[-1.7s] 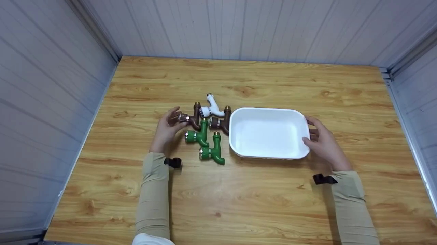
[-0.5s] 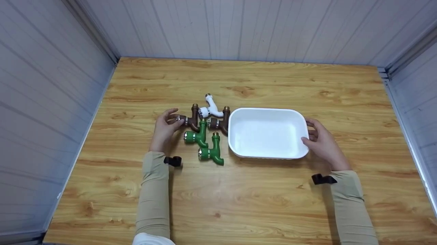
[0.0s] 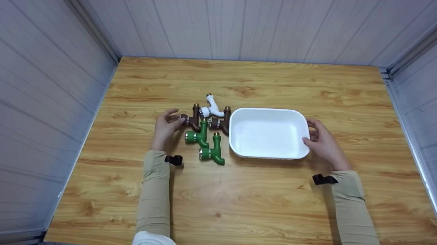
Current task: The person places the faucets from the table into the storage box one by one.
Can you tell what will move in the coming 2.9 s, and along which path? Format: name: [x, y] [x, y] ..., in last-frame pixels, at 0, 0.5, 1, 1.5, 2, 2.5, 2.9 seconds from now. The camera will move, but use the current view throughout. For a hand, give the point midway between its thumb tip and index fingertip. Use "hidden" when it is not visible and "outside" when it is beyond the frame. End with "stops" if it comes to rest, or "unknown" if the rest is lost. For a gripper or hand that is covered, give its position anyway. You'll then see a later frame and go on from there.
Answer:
brown faucet: [193, 120] [192, 121] [192, 122] [189, 121] [189, 119] [195, 118] [205, 120]
left hand: [178, 114] [180, 115] [181, 117] [178, 116] [177, 113] [182, 113] [192, 114]

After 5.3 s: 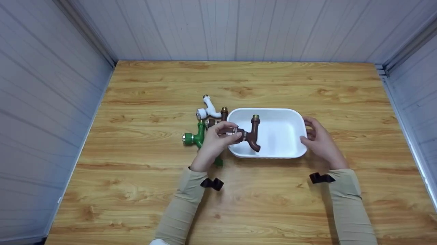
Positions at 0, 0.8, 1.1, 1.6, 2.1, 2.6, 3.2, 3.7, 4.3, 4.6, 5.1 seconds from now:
brown faucet: [251, 137] [257, 137] [259, 137] [267, 136] [273, 134] [275, 135] [276, 136] [276, 136] [279, 137] stops
left hand: [237, 130] [243, 130] [247, 130] [254, 130] [260, 128] [262, 128] [264, 130] [264, 130] [268, 131] stops

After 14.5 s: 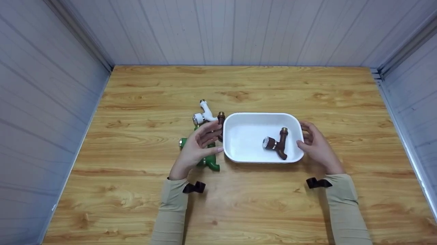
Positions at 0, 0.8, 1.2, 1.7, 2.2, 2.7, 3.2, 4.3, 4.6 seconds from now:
left hand: [217, 134] [205, 140] [202, 144] [200, 148] [196, 149] [194, 153] stops

